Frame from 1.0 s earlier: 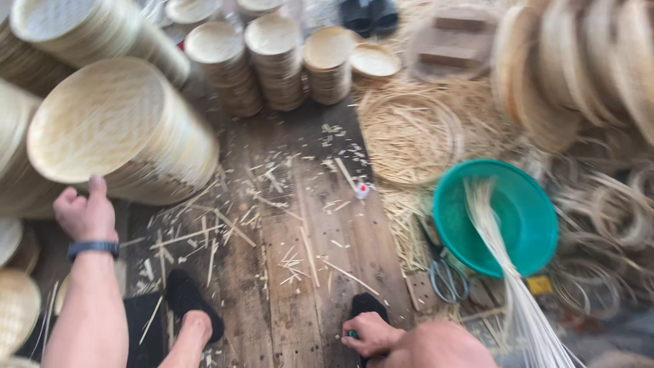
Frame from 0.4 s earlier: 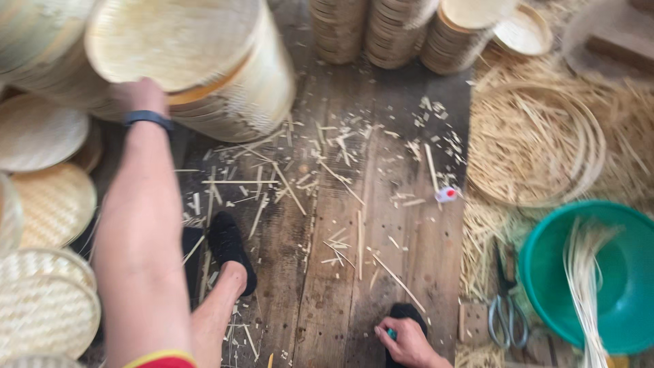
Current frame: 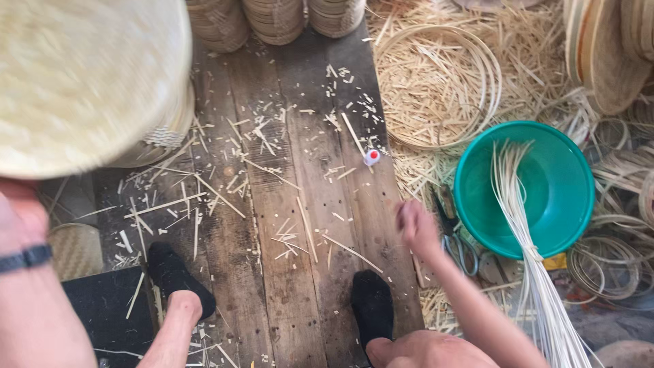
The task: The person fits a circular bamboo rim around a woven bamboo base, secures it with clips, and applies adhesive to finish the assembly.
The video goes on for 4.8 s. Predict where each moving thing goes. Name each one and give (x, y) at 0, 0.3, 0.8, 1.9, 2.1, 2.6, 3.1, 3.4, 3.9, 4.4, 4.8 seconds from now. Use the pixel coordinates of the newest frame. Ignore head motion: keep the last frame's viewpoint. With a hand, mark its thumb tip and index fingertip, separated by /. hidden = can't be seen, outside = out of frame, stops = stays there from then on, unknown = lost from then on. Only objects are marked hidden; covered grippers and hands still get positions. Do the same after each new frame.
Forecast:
round woven bamboo tray: (72, 77) (252, 169) (280, 220) (300, 247) (300, 247) (300, 247) (300, 247) (300, 247) (296, 230) (297, 230) (291, 229)
thin bamboo rim hoop: hidden hidden hidden (451, 113) (467, 100) (300, 243) (318, 249) (318, 239) stops
bunch of bamboo hoops: (435, 87) (435, 87) (432, 84) (449, 107) (453, 117) (449, 121) stops
small teal clip: hidden hidden hidden hidden hidden hidden (396, 225) (392, 225) (384, 204) (314, 168) (296, 175)
left hand: outside/(5, 121) (176, 221)/(173, 197) (232, 271)/(226, 252) (259, 293)/(250, 287) (208, 271)/(186, 269) (159, 198)/(144, 153) (254, 218)/(248, 222) (274, 196)/(269, 185) (288, 179)/(288, 177) stops
right hand: (404, 208)/(399, 213) (421, 154)/(423, 142) (427, 146)/(428, 148) (480, 153)/(481, 147) (463, 161)/(468, 157) (466, 250)/(436, 242) (384, 222)/(391, 219) (384, 221)/(392, 224) (371, 214)/(384, 196) (317, 172)/(310, 159) (298, 178)/(298, 172)

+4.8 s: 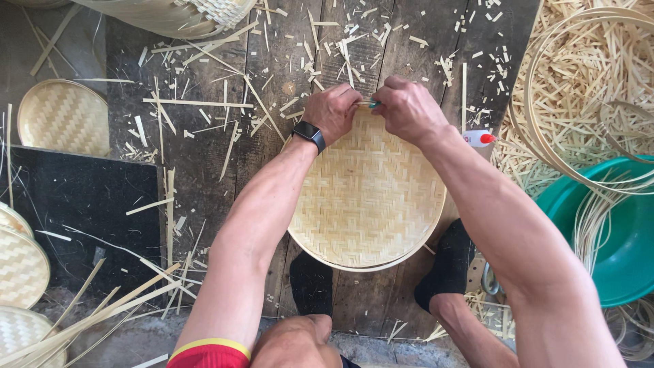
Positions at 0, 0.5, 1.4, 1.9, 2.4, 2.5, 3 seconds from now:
round woven bamboo tray: (366, 187) (373, 180) (363, 170) (359, 171) (350, 164) stops
thin bamboo rim hoop: (366, 187) (372, 176) (362, 160) (360, 160) (355, 155) stops
small teal clip: (375, 104) (386, 95) (386, 95) (386, 95) (386, 95) (386, 95) hidden
left hand: (355, 105)/(356, 102) (344, 206)/(338, 178) (317, 233)/(308, 226) (317, 241)/(305, 225) (316, 238)/(304, 229) (319, 235)/(307, 227) (319, 228)/(310, 228)
right hand: (375, 109)/(377, 100) (387, 258)/(386, 237) (379, 244)/(380, 239) (374, 250)/(378, 230) (393, 237)/(384, 234) (390, 238)/(386, 234) (365, 237)/(364, 234)

